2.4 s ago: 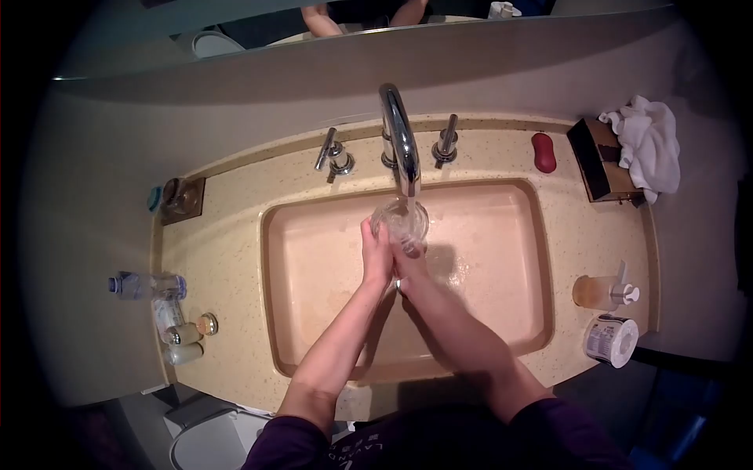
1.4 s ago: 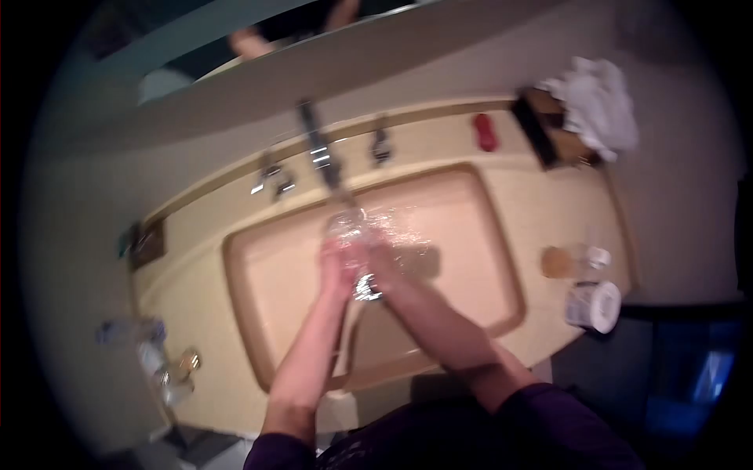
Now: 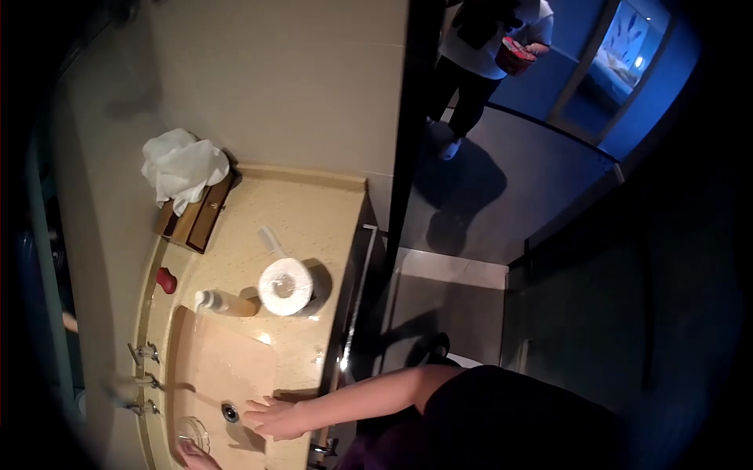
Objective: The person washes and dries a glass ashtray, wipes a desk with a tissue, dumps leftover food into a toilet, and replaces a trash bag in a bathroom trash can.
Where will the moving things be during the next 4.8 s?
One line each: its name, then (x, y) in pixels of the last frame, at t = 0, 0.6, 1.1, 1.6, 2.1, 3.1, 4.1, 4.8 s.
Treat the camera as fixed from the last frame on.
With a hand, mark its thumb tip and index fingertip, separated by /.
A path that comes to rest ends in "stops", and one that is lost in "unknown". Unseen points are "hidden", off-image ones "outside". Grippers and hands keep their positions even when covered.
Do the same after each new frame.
clear glass ashtray: (192, 437) (419, 244) (437, 106) (376, 93) (312, 52) (191, 37) hidden hidden
left hand: (192, 441)/(184, 436) (433, 252)/(430, 257) (436, 108)/(437, 110) (375, 94)/(373, 94) (311, 53)/(308, 54) (188, 35)/(188, 38) outside (270, 3)/(266, 5)
right hand: (282, 433)/(264, 428) (549, 198)/(542, 200) (528, 150)/(530, 145) (394, 75)/(386, 69) (332, 28)/(326, 25) (290, 8)/(289, 9) (260, 12)/(257, 10) (268, 2)/(265, 5)

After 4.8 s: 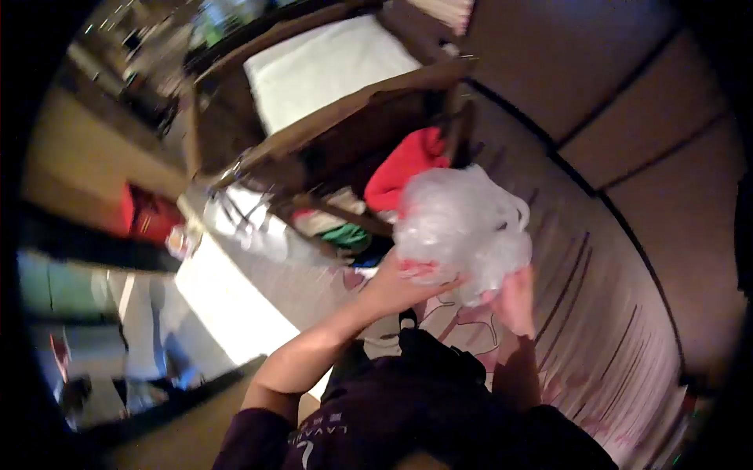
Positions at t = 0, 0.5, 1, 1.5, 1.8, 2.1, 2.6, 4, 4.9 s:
translucent white plastic bag: (461, 233) (236, 331) (188, 332) (168, 306) (154, 285) (124, 290) (145, 309) (112, 335) (119, 317)
left hand: (418, 263)/(416, 233) (188, 367)/(181, 357) (182, 363)/(186, 352) (133, 307)/(144, 314) (151, 334)/(149, 338) (124, 332)/(124, 329) (142, 349)/(143, 345) (116, 369)/(120, 366) (112, 348)/(113, 347)
right hand: (510, 255)/(511, 236) (276, 311)/(273, 299) (187, 345)/(188, 344) (167, 285)/(161, 278) (136, 250)/(138, 249) (104, 251)/(105, 251) (128, 265)/(130, 267) (91, 308)/(94, 312) (99, 288)/(103, 288)

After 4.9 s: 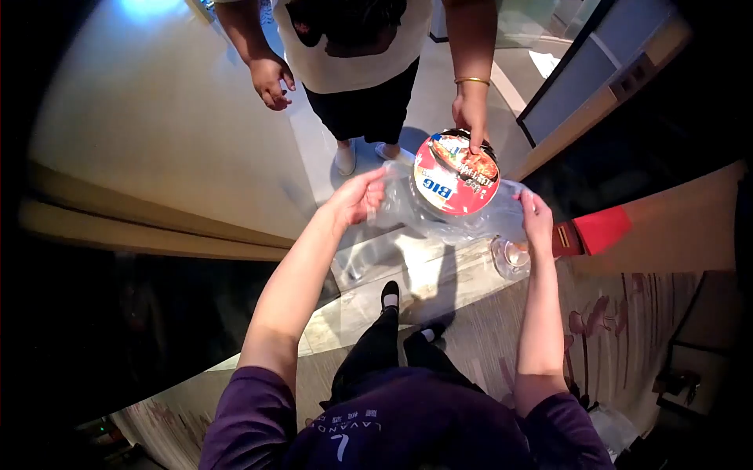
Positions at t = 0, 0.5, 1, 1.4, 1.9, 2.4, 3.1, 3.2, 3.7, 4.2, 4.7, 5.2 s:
translucent white plastic bag: (447, 214) (444, 200) (477, 194) (479, 243) (494, 266) (494, 247) (492, 243) (492, 243) (493, 247) (495, 250) (494, 252) (479, 275)
red instant noodle cup with printed lid: (455, 173) (455, 173) (449, 181) (468, 231) (487, 253) (492, 235) (488, 231) (487, 231) (488, 233) (489, 235) (490, 237) (479, 261)
open noodle cup wrapped in clear plastic: (513, 255) (513, 255) (513, 255) (513, 255) (513, 255) (513, 255) (544, 251) (555, 250) (490, 251) (490, 280) (485, 280) (491, 281)
left hand: (385, 167)/(386, 178) (390, 159)/(396, 167) (420, 153)/(429, 155) (443, 213)/(442, 216) (468, 244)/(469, 250) (477, 236)/(477, 237) (478, 231)/(478, 235) (476, 231)/(478, 236) (461, 223)/(468, 231) (474, 230)/(476, 233) (473, 234)/(474, 236) (472, 254)/(466, 251)
right hand: (532, 194)/(525, 196) (528, 179)/(516, 177) (543, 181)/(535, 179) (522, 252)/(515, 251) (520, 284)/(516, 286) (524, 247)/(542, 258) (562, 251)/(562, 248) (571, 252)/(574, 250) (531, 259)/(528, 250) (501, 278)/(498, 276) (500, 279)/(497, 280) (504, 279)/(504, 282)

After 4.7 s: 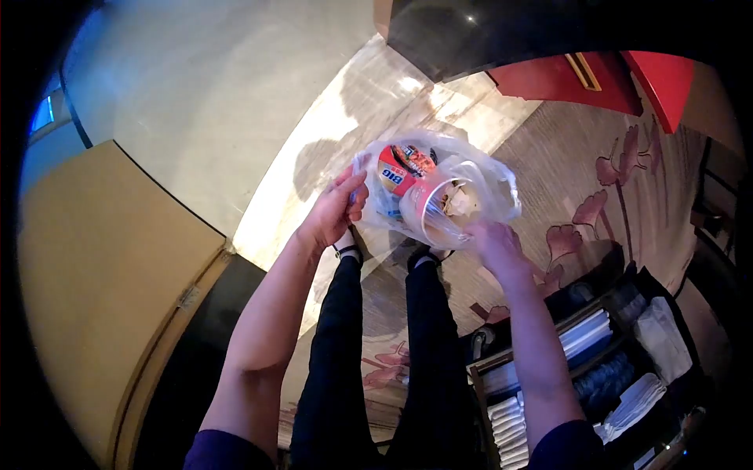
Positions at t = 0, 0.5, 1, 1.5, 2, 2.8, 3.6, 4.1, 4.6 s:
translucent white plastic bag: (435, 190) (433, 190) (432, 195) (424, 185) (432, 176) (458, 197) (538, 132) (545, 133) (551, 139)
red instant noodle cup with printed lid: (406, 168) (419, 172) (406, 180) (400, 175) (416, 176) (431, 183) (528, 119) (501, 108) (481, 113)
open noodle cup wrapped in clear plastic: (445, 209) (458, 208) (458, 207) (450, 196) (452, 184) (457, 201) (548, 138) (542, 140) (542, 141)
left hand: (364, 173)/(372, 171) (404, 160)/(392, 157) (382, 166)/(380, 165) (378, 163)/(375, 160) (450, 181)/(443, 185) (434, 190)/(436, 205) (511, 110)/(501, 103) (500, 117)/(490, 107) (475, 99)/(473, 101)
right hand: (471, 232)/(467, 229) (480, 230)/(482, 231) (479, 227)/(483, 226) (470, 210)/(469, 207) (445, 207)/(445, 203) (535, 231)/(525, 225) (601, 154)/(594, 144) (615, 173)/(608, 160) (627, 177)/(616, 162)

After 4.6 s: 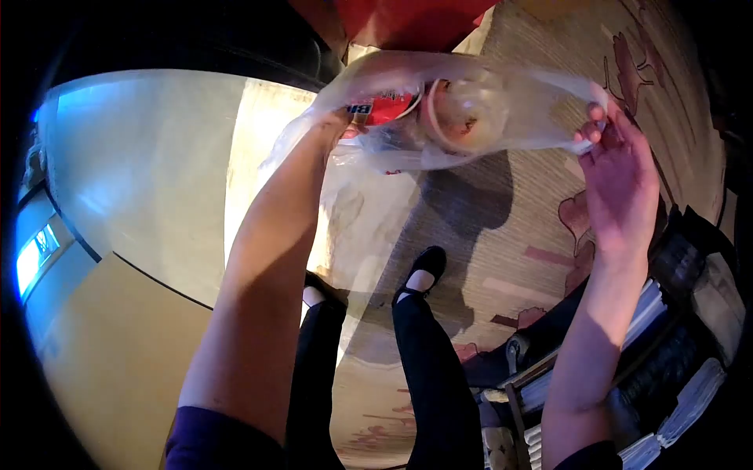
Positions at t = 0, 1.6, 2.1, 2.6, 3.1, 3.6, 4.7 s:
translucent white plastic bag: (429, 115) (454, 171) stops
red instant noodle cup with printed lid: (381, 108) (401, 129) stops
open noodle cup wrapped in clear plastic: (465, 110) (439, 119) stops
left hand: (358, 97)/(363, 99) outside/(362, 468) outside unknown
right hand: (630, 121)/(596, 92) outside unknown

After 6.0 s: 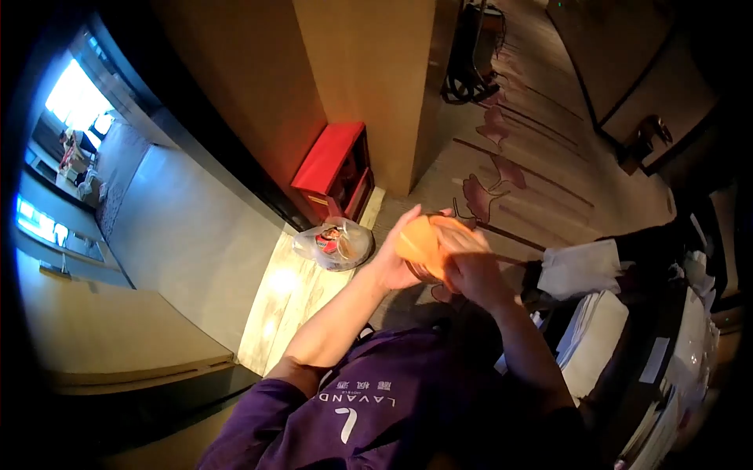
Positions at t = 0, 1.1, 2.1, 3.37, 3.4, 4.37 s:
clear glass ashtray: (421, 253) (494, 252) (515, 240) (400, 290) (394, 293) (190, 316)
orange cloth: (433, 244) (506, 245) (542, 243) hidden hidden hidden
left hand: (419, 208)/(449, 213) (486, 240)/(483, 211) (526, 241)/(527, 233) (385, 292)/(374, 290) (381, 293)/(368, 293) (189, 327)/(194, 330)
right hand: (445, 258)/(442, 244) (552, 254)/(521, 223) (553, 252)/(576, 234) (579, 243)/(577, 234) (568, 242)/(565, 233) (255, 297)/(258, 294)

